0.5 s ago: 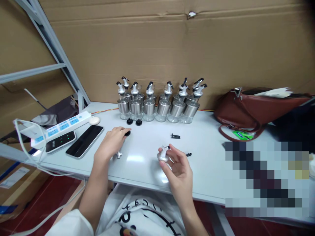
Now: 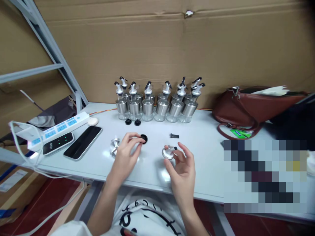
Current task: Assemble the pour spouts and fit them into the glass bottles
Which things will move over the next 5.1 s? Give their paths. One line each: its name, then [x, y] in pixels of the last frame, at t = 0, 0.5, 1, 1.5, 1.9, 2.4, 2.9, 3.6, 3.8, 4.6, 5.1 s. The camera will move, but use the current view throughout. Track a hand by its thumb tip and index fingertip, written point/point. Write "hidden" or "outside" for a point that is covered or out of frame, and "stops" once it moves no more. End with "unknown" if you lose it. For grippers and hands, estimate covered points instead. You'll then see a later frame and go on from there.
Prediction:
silver pour spout: [168, 153] [171, 151] [165, 150] [165, 152] [165, 151] [161, 150] [162, 153] [159, 156] [159, 156] [158, 152] [159, 149]
black rubber stopper: [144, 139] [161, 156] [161, 154] [162, 155] [163, 155] [160, 154] [162, 158] [159, 160] [159, 160] [159, 159] [159, 156]
left hand: [139, 144]/[145, 142] [158, 159]/[158, 154] [158, 159]/[159, 154] [160, 162]/[161, 156] [160, 162]/[164, 156] [155, 156]/[156, 151] [158, 162]/[158, 154] [156, 166]/[155, 158] [157, 166]/[155, 159] [156, 162]/[157, 152] [155, 159]/[156, 149]
right hand: [166, 157]/[177, 145] [169, 157]/[173, 156] [162, 162]/[166, 154] [164, 159]/[166, 158] [158, 162]/[168, 155] [162, 158]/[160, 146] [162, 162]/[162, 153] [157, 165]/[159, 156] [158, 164]/[160, 158] [160, 162]/[160, 152] [162, 160]/[161, 149]

